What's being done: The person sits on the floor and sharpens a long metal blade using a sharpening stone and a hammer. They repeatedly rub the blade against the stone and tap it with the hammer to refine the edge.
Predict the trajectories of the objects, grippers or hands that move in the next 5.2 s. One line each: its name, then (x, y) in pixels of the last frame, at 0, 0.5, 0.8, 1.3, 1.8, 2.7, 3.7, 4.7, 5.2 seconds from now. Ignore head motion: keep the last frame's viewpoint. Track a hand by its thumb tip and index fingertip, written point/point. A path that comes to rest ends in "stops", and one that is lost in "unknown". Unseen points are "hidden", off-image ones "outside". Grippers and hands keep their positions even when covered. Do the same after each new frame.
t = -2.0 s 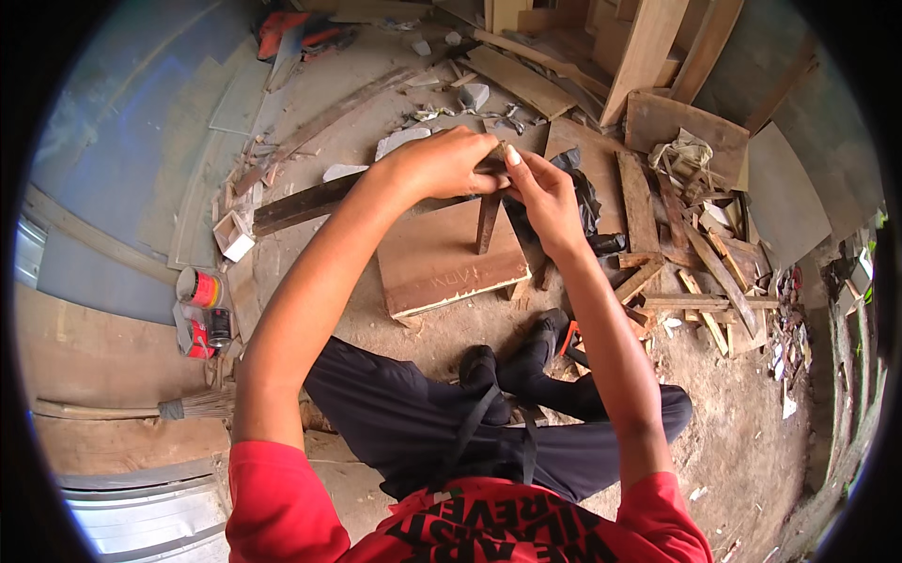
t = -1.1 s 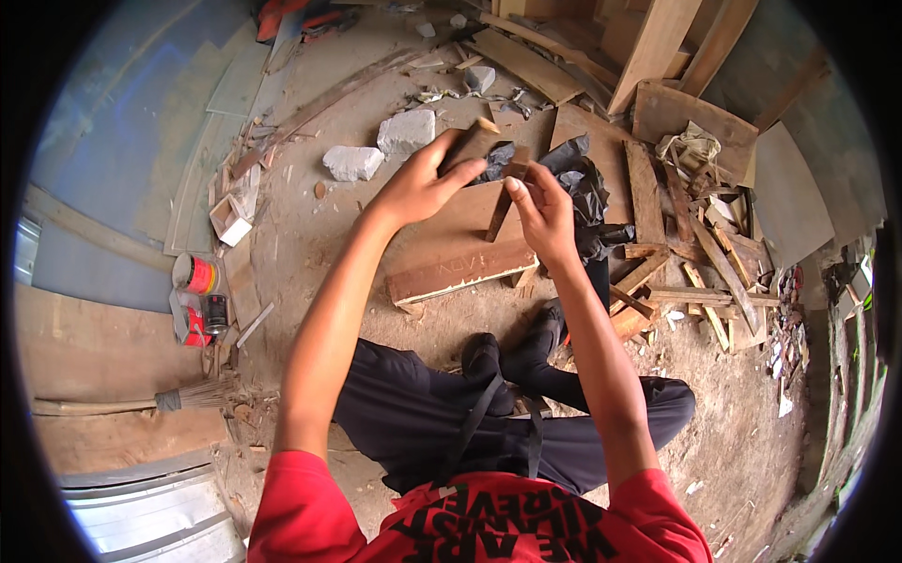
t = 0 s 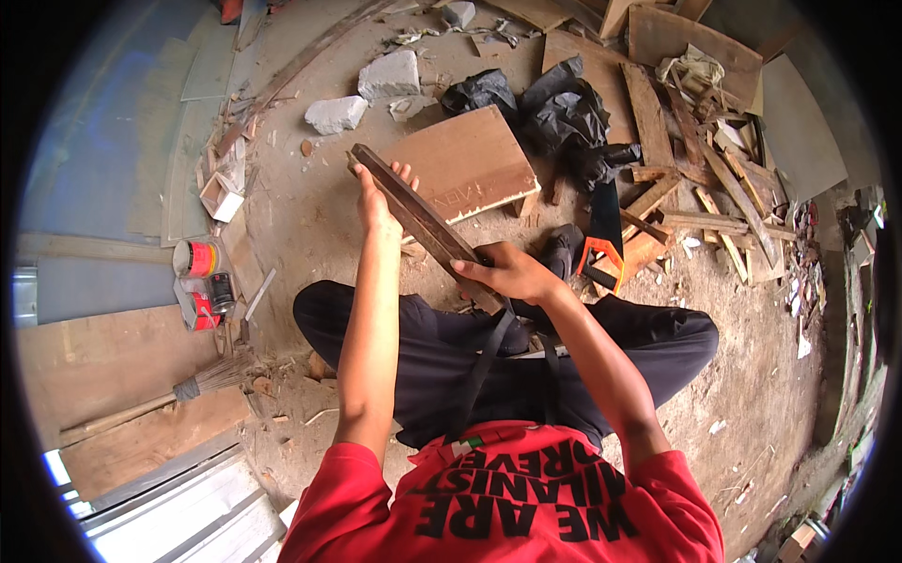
dark wooden batten: (420, 232) (430, 236) (435, 222) (489, 212) (495, 227) (474, 196) (519, 207) (443, 229) (434, 230)
dark wooden batten: (430, 225) (438, 229) (446, 215) (501, 205) (504, 225) (490, 192) (539, 200) (448, 220) (439, 221)
left hand: (355, 167)/(385, 165) (366, 159)/(398, 166) (388, 155)/(411, 151) (491, 158)/(490, 151) (491, 156)/(491, 167) (495, 176)/(492, 154) (552, 221)/(536, 200) (398, 170)/(399, 178) (379, 183)/(381, 191)
right hand: (457, 269)/(466, 276) (474, 275)/(476, 286) (483, 301)/(496, 273) (520, 287)/(536, 262) (543, 251)/(499, 270) (494, 285)/(505, 271) (501, 321)/(501, 313) (577, 231)/(491, 232) (536, 242)/(483, 228)

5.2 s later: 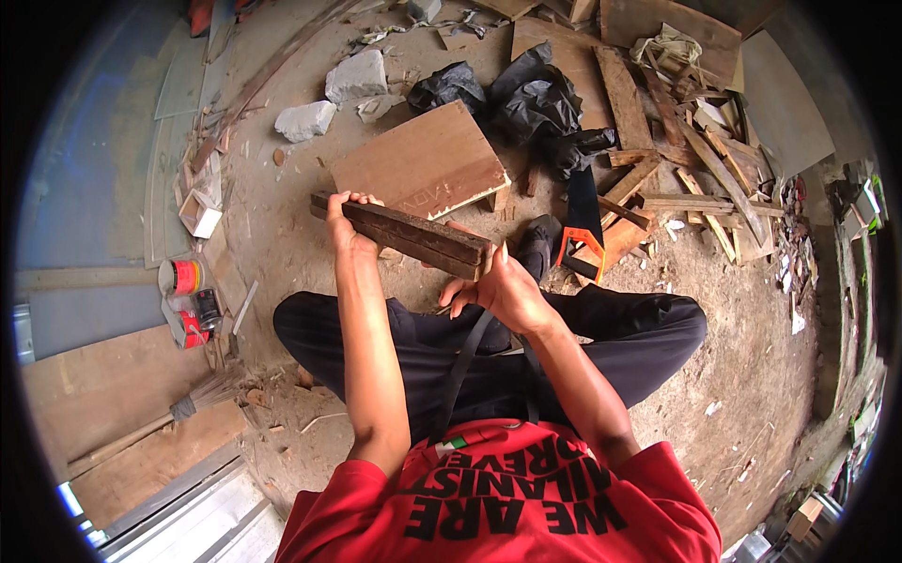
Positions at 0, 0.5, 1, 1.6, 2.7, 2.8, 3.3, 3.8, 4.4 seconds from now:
dark wooden batten: (402, 235) (405, 237) (441, 193) (471, 161) (411, 200) (398, 199) (431, 185) (434, 183) (414, 190)
dark wooden batten: (406, 225) (411, 225) (459, 185) (478, 154) (408, 193) (396, 194) (429, 180) (431, 178) (414, 184)
left hand: (347, 190)/(349, 198) (338, 183)/(345, 190) (483, 208)/(466, 181) (513, 156)/(486, 137) (473, 191)/(478, 160) (476, 197)/(480, 157) (338, 213)/(338, 209) (354, 205)/(358, 211) (478, 172)/(451, 136)
right hand: (502, 242)/(449, 230) (530, 280)/(484, 235) (488, 291)/(478, 260) (490, 249)/(507, 239) (552, 218)/(565, 201) (533, 196)/(545, 168) (514, 155)/(525, 142) (520, 148)/(527, 148) (563, 227)/(570, 219)

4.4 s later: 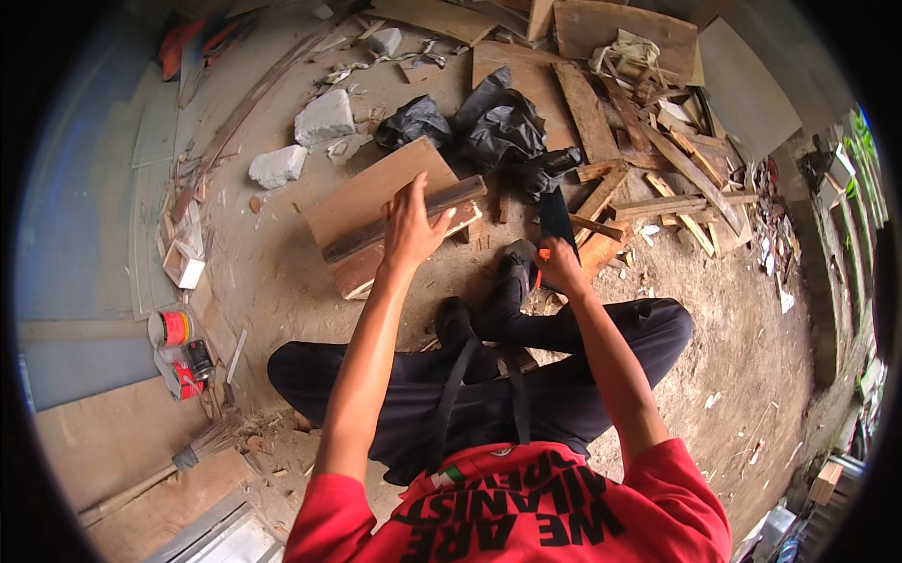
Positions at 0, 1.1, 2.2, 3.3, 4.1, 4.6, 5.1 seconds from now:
hand saw with orange handle: (555, 228) (575, 256) (509, 246) (492, 217) (506, 252) (506, 246) (500, 231)
left hand: (443, 209)/(413, 175) (461, 211)/(445, 191) (462, 210)/(444, 200) (456, 212)/(444, 199) (460, 214)/(441, 204) stops
right hand: (534, 249)/(540, 240) (589, 334)/(587, 344) (519, 301)/(534, 304) (500, 265)/(517, 274) (529, 317)/(538, 321) (523, 311)/(530, 314) (512, 288)/(521, 292)

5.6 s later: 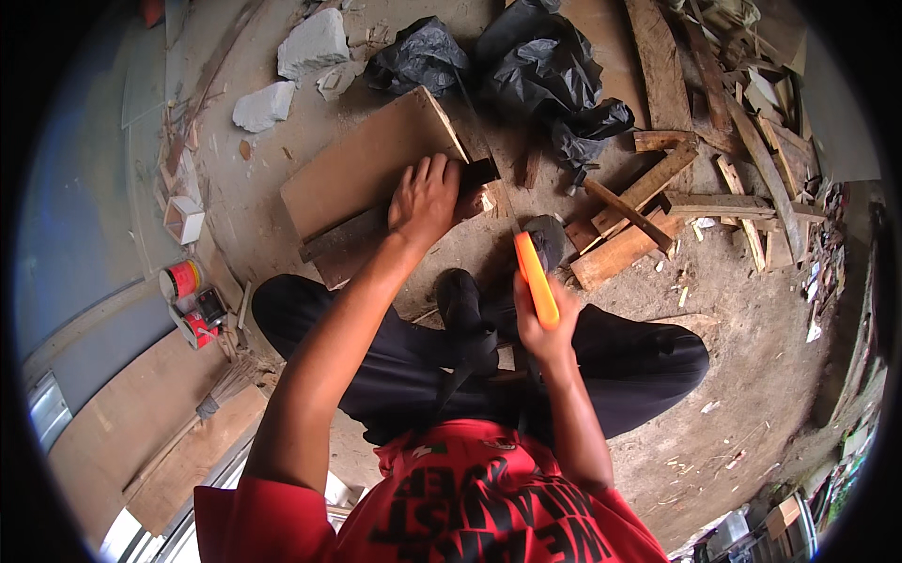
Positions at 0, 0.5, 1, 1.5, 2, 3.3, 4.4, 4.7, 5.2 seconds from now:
dark wooden batten: (378, 222) (384, 219) (383, 218) (373, 217) (378, 226) (386, 205) (403, 213) stops
dark wooden batten: (378, 218) (384, 214) (383, 214) (373, 212) (378, 221) (384, 202) (403, 209) stops
hand saw with orange handle: (510, 218) (506, 172) (507, 168) (501, 194) (527, 266) (533, 264) (516, 195) (510, 192) (513, 185)
left hand: (467, 188)/(453, 171) (477, 187)/(457, 168) (475, 187)/(456, 170) (480, 190)/(450, 166) (473, 179)/(445, 162) (475, 164)/(453, 158) (463, 150)/(460, 157) (469, 164)/(466, 173) (466, 168)/(463, 169)
right hand: (517, 281)/(530, 294) (515, 242)/(526, 257) (517, 243)/(528, 256) (512, 274)/(523, 283) (536, 348)/(547, 361) (537, 342)/(548, 355) (535, 277)/(549, 298) (516, 255)/(529, 273) (538, 247)/(535, 245)

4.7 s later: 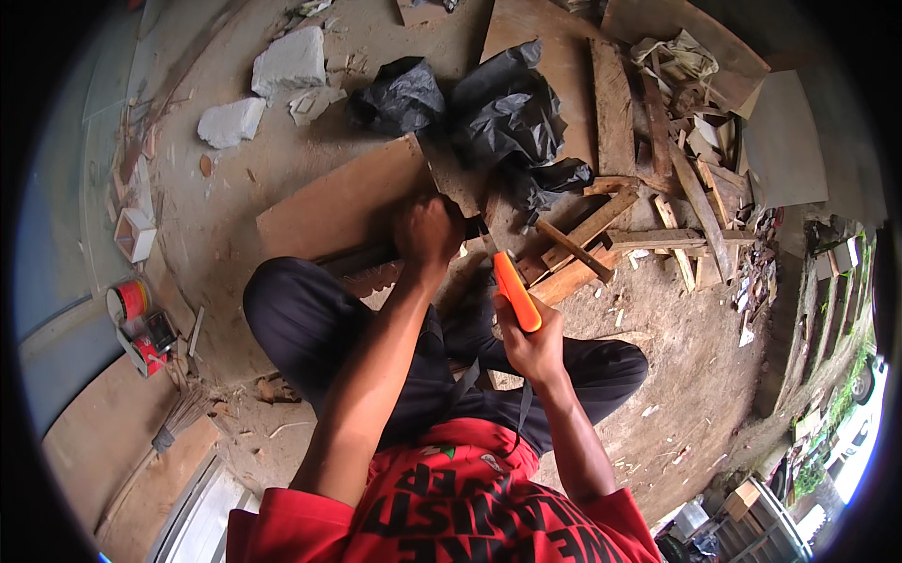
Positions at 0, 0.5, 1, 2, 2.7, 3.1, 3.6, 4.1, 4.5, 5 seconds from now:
hand saw with orange handle: (490, 242) (493, 237) (495, 244) (518, 299) (536, 307) (529, 335) (489, 213) (482, 212) (521, 318) (524, 320)
left hand: (445, 209)/(439, 216) (439, 211)/(433, 211) (445, 202)/(439, 201) (450, 211)/(444, 209) (443, 198)/(431, 205) (432, 190)/(423, 198) (439, 196)/(427, 207) (440, 203)/(426, 212) (439, 198)/(432, 209) (443, 198)/(437, 207)
right hand: (496, 297)/(504, 311) (514, 290)/(509, 287) (506, 299)/(509, 315) (534, 363)/(539, 370) (549, 379)/(559, 382) (535, 423)/(557, 398) (497, 282)/(517, 270) (492, 296)/(507, 285) (529, 387)/(546, 376) (536, 386)/(548, 379)

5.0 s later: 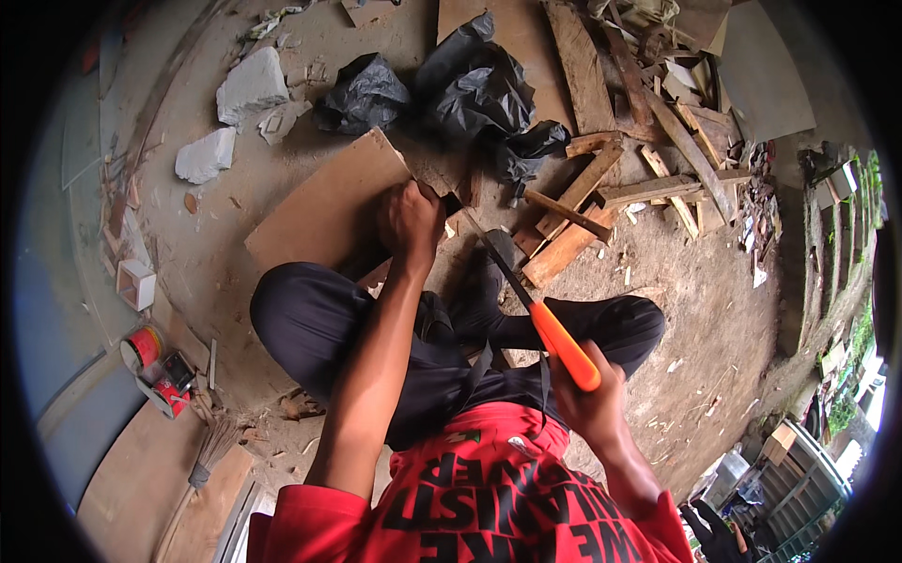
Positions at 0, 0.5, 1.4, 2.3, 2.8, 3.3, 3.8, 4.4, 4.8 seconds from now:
dark wooden batten: (372, 258) (375, 256) (374, 252) (377, 256) (382, 243) (383, 238) (346, 235) (334, 251) (368, 236)
dark wooden batten: (371, 253) (373, 252) (372, 247) (375, 252) (382, 239) (383, 234) (346, 230) (334, 246) (368, 229)
hand saw with orange handle: (521, 290) (495, 248) (460, 178) (517, 272) (476, 215) (533, 224) (524, 262) (512, 263) (527, 223)
left hand: (423, 184)/(419, 195) (425, 188)/(422, 197) (431, 188)/(425, 199) (423, 186)/(420, 185) (449, 195)/(442, 197) (455, 190)/(449, 197) (457, 211)/(442, 178) (427, 247)/(415, 218) (297, 219)/(277, 212)
right hand: (546, 357)/(557, 348) (521, 315)/(534, 309) (488, 246)/(499, 237) (550, 332)/(559, 331) (510, 272)/(513, 260) (531, 282)/(532, 281) (514, 307)/(523, 316) (508, 313)/(516, 313) (525, 277)/(534, 249)

